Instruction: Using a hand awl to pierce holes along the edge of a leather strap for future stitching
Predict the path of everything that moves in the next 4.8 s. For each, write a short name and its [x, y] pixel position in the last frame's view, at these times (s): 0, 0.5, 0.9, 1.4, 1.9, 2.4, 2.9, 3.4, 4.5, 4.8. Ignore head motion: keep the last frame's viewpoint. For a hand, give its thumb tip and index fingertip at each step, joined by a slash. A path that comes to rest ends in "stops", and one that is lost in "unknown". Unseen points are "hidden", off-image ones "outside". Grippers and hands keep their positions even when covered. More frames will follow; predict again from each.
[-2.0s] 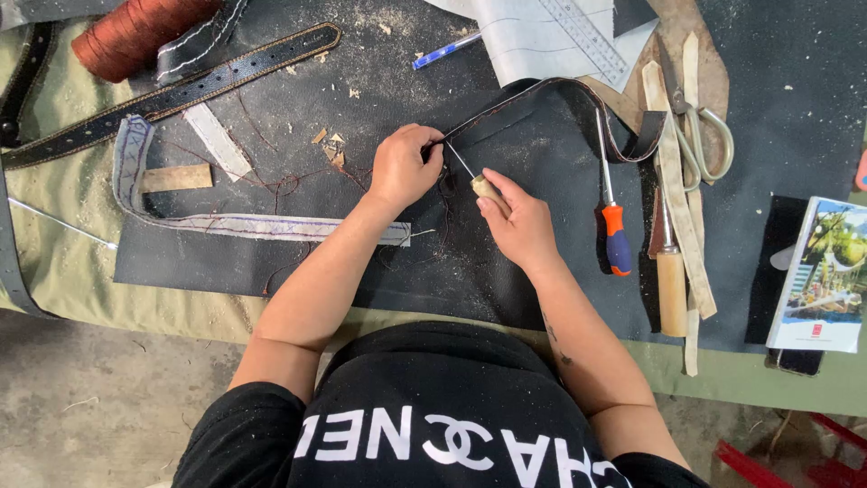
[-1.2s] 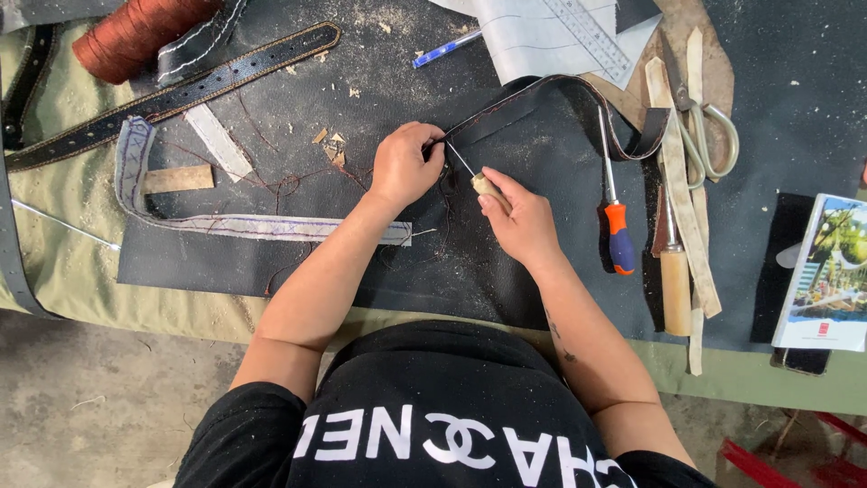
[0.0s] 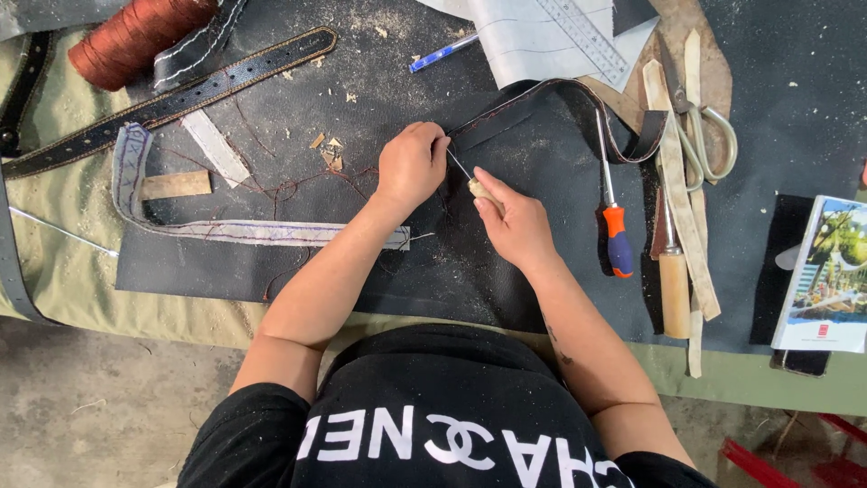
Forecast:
wooden-handled stitching awl: [475, 187] [468, 188] [464, 188] [460, 188] [464, 184] [464, 189] [466, 186] [459, 182] [461, 181] [457, 171]
left hand: [444, 140]/[440, 143] [444, 143]/[439, 148] [442, 141]/[437, 149] [440, 140]/[435, 151] [439, 133]/[442, 136] [421, 130]/[429, 116] [437, 144]/[433, 137] [432, 149]/[430, 146] stops
right hand: [482, 196]/[477, 166] [472, 201]/[464, 173] [465, 201]/[459, 170] [461, 199]/[457, 169] [466, 198]/[463, 166] [466, 204]/[465, 174] [467, 199]/[467, 170] [460, 194]/[460, 165] [463, 185]/[462, 167] [459, 181]/[457, 156]

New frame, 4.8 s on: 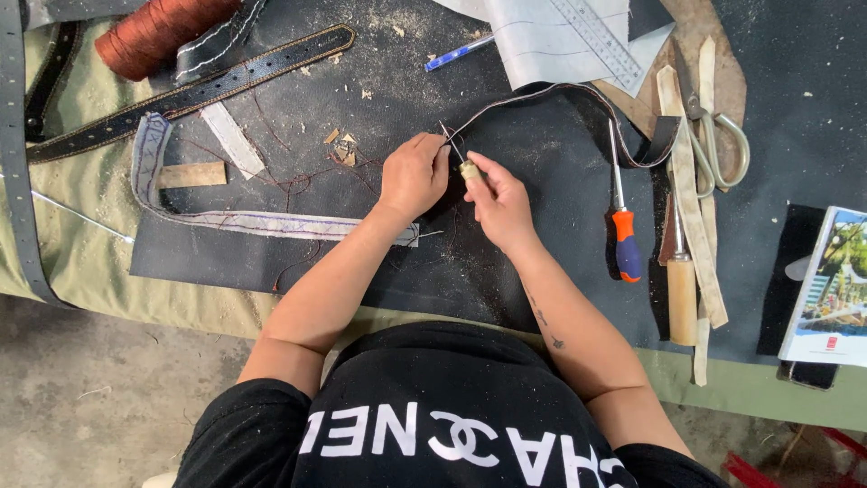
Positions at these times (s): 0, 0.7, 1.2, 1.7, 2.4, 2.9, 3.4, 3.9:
left hand: [448, 148]/[445, 146] [444, 137]/[454, 133] [431, 117]/[440, 120] [431, 130]/[439, 126] [458, 144]/[447, 123] [454, 139]/[453, 137] [447, 134]/[447, 140] [444, 133]/[445, 142]
right hand: [470, 179]/[469, 155] [478, 186]/[477, 157] [471, 187]/[471, 157] [475, 184]/[476, 154] [476, 182]/[477, 153] [477, 180]/[477, 154] [471, 190]/[475, 162] [476, 198]/[476, 171]

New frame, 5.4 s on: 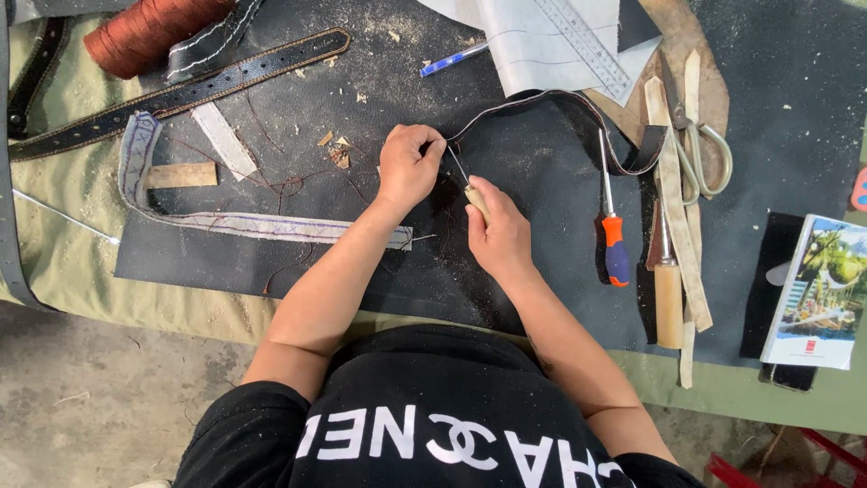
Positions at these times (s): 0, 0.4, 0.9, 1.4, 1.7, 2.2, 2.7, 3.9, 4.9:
wooden-handled stitching awl: [473, 194] [477, 197] [479, 194] [485, 192] [494, 181] [477, 137] [473, 143] [472, 150] [465, 156]
left hand: [440, 141]/[444, 147] [437, 140]/[441, 143] [439, 140]/[441, 138] [435, 139]/[438, 139] [439, 142]/[440, 141] [441, 145]/[450, 138] [424, 126]/[419, 124] [429, 159]/[429, 159] [426, 144]/[429, 148]
right hand: [470, 206]/[471, 176] [479, 211]/[478, 184] [481, 209]/[482, 181] [486, 207]/[486, 184] [488, 196]/[495, 174] [469, 152]/[473, 137] [467, 157]/[473, 155] [464, 162]/[472, 156] [458, 168]/[469, 164]

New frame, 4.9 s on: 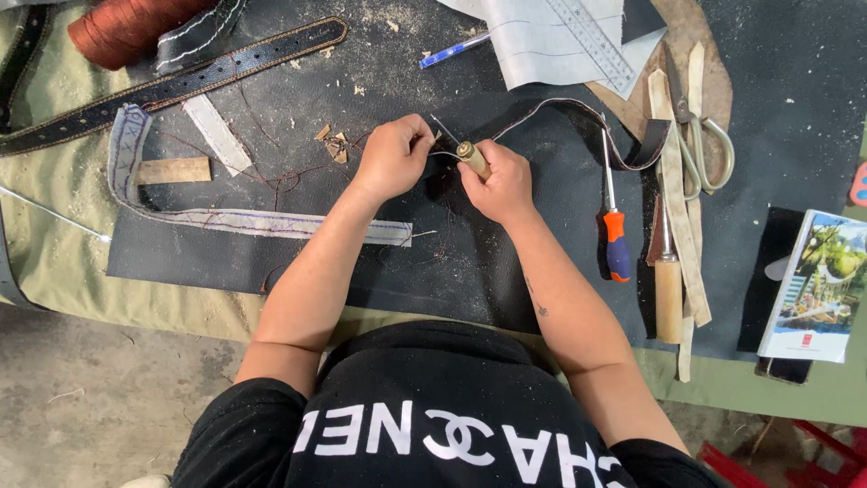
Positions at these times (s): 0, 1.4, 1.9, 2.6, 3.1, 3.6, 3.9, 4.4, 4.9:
wooden-handled stitching awl: [467, 152] [498, 135] [468, 183] [467, 184] [460, 180] stops
right hand: [460, 164]/[471, 160] [484, 155]/[504, 126] [470, 201]/[472, 179] [472, 198]/[474, 176] [462, 194]/[464, 170] [461, 194]/[461, 171] [457, 195]/[465, 165] [464, 184]/[453, 173] [460, 189]/[465, 161]

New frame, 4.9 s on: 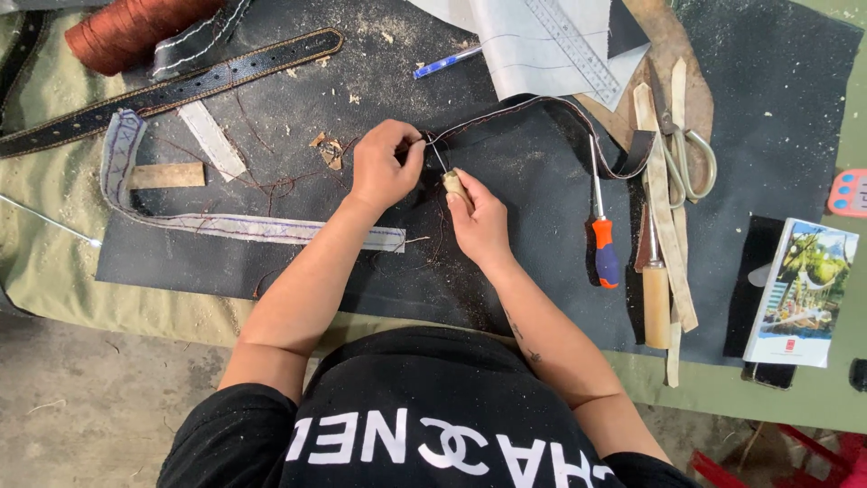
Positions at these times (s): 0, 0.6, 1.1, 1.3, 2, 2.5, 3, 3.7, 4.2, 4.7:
left hand: [420, 140]/[418, 137] [418, 132]/[425, 123] [413, 131]/[419, 130] [407, 131]/[413, 137] [426, 128]/[426, 116] [429, 131]/[434, 115] [418, 132]/[432, 130] [437, 145]/[431, 140] stops

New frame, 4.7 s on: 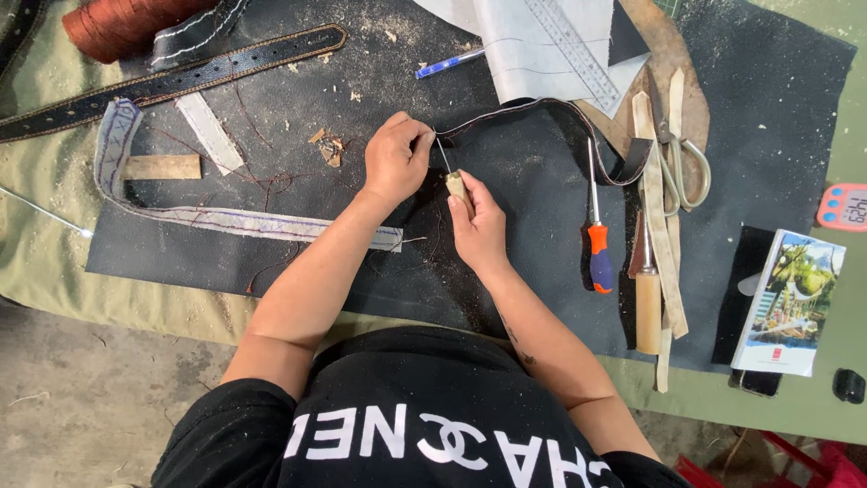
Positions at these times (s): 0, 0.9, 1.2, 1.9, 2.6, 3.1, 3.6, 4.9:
wooden-handled stitching awl: [454, 183] [460, 189] [463, 188] [464, 190] [464, 195] [467, 195] [470, 199] [478, 196]
right hand: [454, 198]/[460, 172] [459, 203]/[468, 176] [462, 204]/[471, 176] [463, 204]/[470, 177] [467, 207]/[468, 187] [467, 211]/[475, 184] [473, 211]/[477, 189] [480, 211]/[481, 190]

